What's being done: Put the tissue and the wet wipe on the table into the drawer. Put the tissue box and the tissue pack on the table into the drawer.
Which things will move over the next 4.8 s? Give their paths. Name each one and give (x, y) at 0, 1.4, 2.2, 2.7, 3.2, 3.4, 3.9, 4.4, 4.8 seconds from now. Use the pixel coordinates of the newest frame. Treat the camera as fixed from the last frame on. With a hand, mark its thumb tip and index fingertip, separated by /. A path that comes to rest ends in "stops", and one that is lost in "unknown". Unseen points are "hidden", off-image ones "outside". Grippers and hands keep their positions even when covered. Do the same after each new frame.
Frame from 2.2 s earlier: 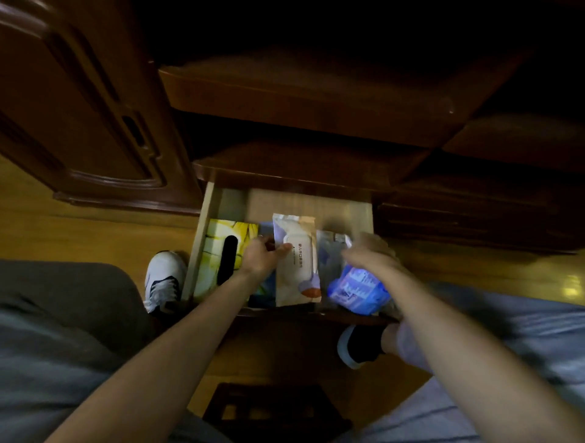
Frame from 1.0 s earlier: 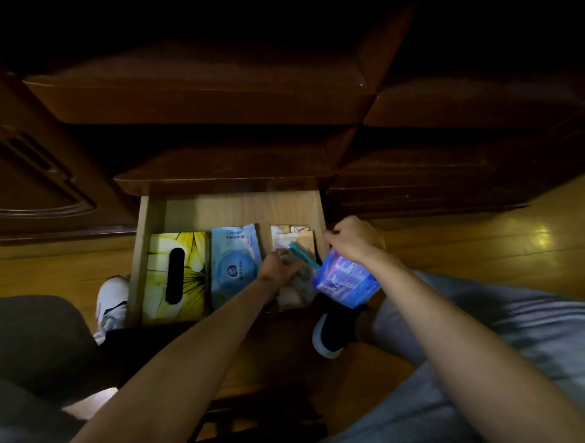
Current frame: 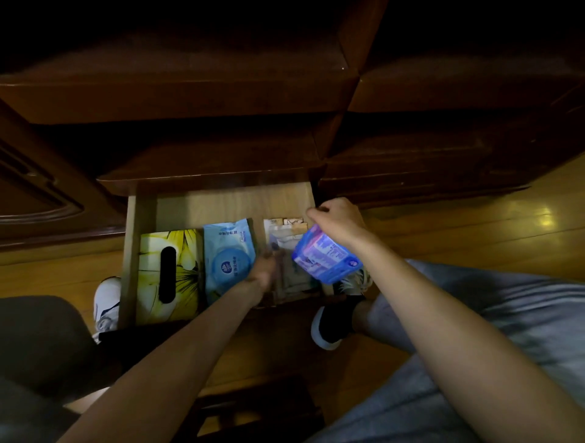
white and teal wet wipe pack: (292, 269) (298, 257) stops
soft blue and purple tissue pack: (325, 256) (176, 232) (169, 211) (168, 214) (172, 209) stops
left hand: (281, 245)/(283, 249) (178, 239)/(181, 238) (124, 270)/(127, 233) (124, 263)/(127, 230) (106, 217)/(105, 188) outside outside outside outside
right hand: (309, 208)/(317, 225) (187, 233)/(194, 229) (183, 214)/(204, 196) (181, 214)/(186, 201) (181, 212)/(180, 204) (169, 93)/(157, 84) outside outside outside

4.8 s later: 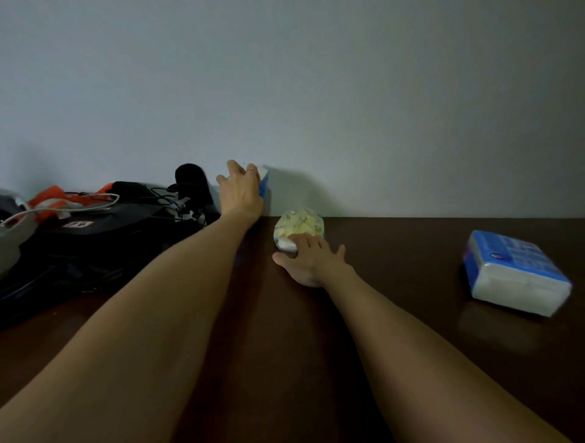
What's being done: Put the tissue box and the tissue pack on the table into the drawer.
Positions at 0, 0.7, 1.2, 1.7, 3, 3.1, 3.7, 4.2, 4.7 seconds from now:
pale yellow tissue pack: (299, 229) (323, 432) outside outside outside outside outside stops
blue tissue pack with pink flower: (258, 185) (208, 384) outside outside outside outside outside outside outside
left hand: (250, 195)/(249, 180) outside/(134, 399) outside outside outside outside outside outside outside
right hand: (275, 252)/(292, 236) outside outside outside outside outside outside outside outside

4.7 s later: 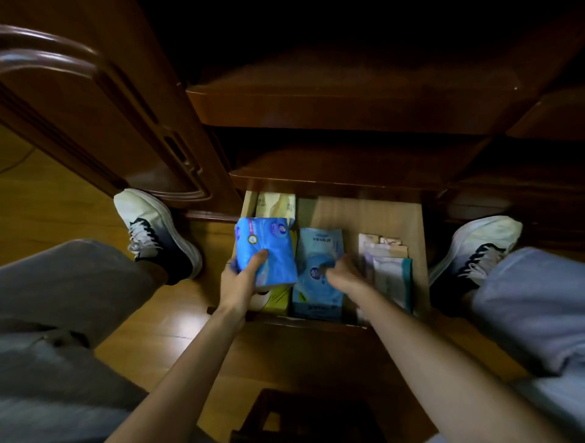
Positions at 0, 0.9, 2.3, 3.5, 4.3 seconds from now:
light blue wet wipe pack: (317, 273) (398, 247) (336, 220) (316, 225) (286, 213)
blue tissue pack with pink flower: (266, 252) (329, 280) (312, 290) (312, 290) (308, 284)
left hand: (267, 254)/(258, 256) (325, 286)/(313, 245) (289, 236)/(287, 226) (322, 255)/(324, 232) (343, 283)/(345, 268)
right hand: (322, 265)/(342, 258) (403, 233)/(403, 239) (354, 234)/(357, 221) (355, 249)/(359, 230) (380, 293)/(386, 241)

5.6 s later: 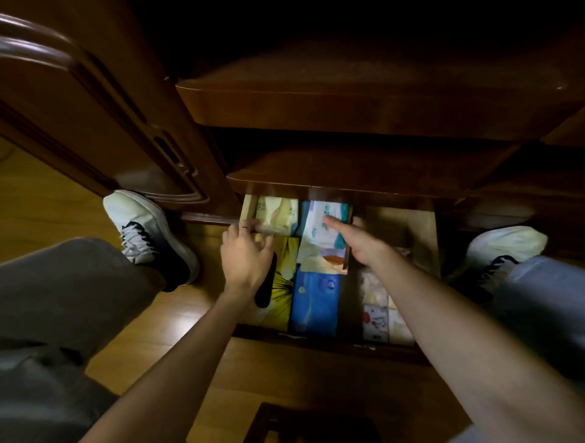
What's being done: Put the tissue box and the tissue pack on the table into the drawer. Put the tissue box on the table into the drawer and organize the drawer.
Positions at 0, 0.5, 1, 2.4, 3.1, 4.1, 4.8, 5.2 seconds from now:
beige wet wipe pack: (324, 251) (322, 248) hidden hidden hidden (337, 249) stops
soft blue and purple tissue pack: hidden hidden hidden (289, 220) (358, 253) hidden (369, 310) (369, 310)
pale yellow tissue pack: (276, 215) (276, 215) (266, 216) (268, 214) (378, 261) (401, 305) (400, 296) (400, 296)
left hand: (269, 235)/(256, 224) (263, 252)/(240, 225) (262, 256)/(242, 225) (240, 204)/(244, 207) (348, 270)/(352, 279) (394, 283)/(379, 295) (355, 259)/(353, 244) unknown
right hand: (322, 221)/(330, 223) (315, 216)/(335, 212) (270, 200)/(280, 209) (289, 210)/(293, 212) (391, 238)/(378, 246) (406, 288)/(422, 245) (400, 284)/(392, 241) outside

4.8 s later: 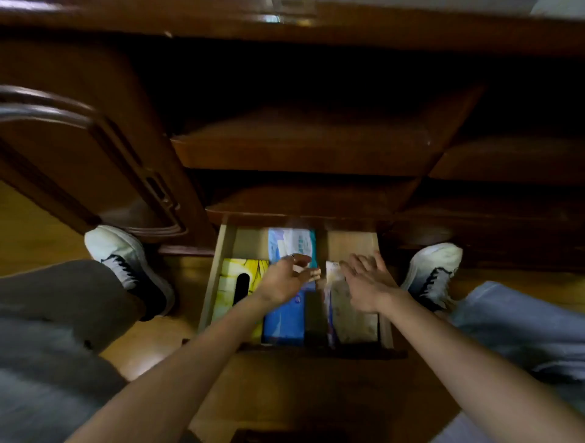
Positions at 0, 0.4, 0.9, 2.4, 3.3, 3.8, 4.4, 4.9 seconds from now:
beige wet wipe pack: (301, 270) (301, 270) hidden hidden hidden hidden (296, 269) (287, 271)
white and teal wet wipe pack: (296, 247) (296, 247) (296, 247) (296, 247) (296, 247) (296, 247) (300, 250) (286, 254)
blue and white tissue pack: hidden outside outside outside (247, 248) stops
left hand: (312, 270)/(311, 260) outside outside outside (221, 269)/(214, 259) (239, 287)/(224, 262) (239, 299)/(225, 273) (237, 302)/(223, 274)
right hand: (351, 291)/(342, 258) (408, 26)/(387, 22) outside outside (256, 236)/(262, 247) (249, 249)/(261, 247) (308, 255)/(318, 242) (287, 258)/(294, 259)

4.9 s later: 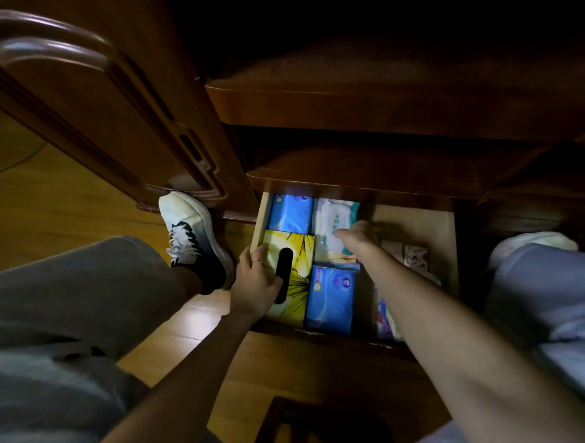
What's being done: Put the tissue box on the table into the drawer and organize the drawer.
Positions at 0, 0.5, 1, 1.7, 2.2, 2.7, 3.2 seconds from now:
white and teal wet wipe pack: (335, 226) (336, 235) (335, 239) (335, 239) hidden hidden hidden
pale yellow tissue pack: (402, 306) (402, 306) (411, 311) (415, 301) (415, 301) hidden hidden
wooden drawer: (352, 269) (352, 269) (352, 269) (346, 272) (350, 223) (350, 205) (351, 203)
left hand: (279, 277)/(264, 245) (281, 277)/(265, 245) (284, 284)/(270, 254) (285, 329)/(293, 319) (286, 242)/(302, 195) (304, 201)/(315, 159) (297, 202)/(302, 166)
right hand: (336, 230)/(344, 231) (339, 236)/(347, 235) (388, 301)/(405, 277) (383, 360)/(373, 336) (394, 265)/(404, 228) (392, 215)/(395, 175) (400, 220)/(407, 182)

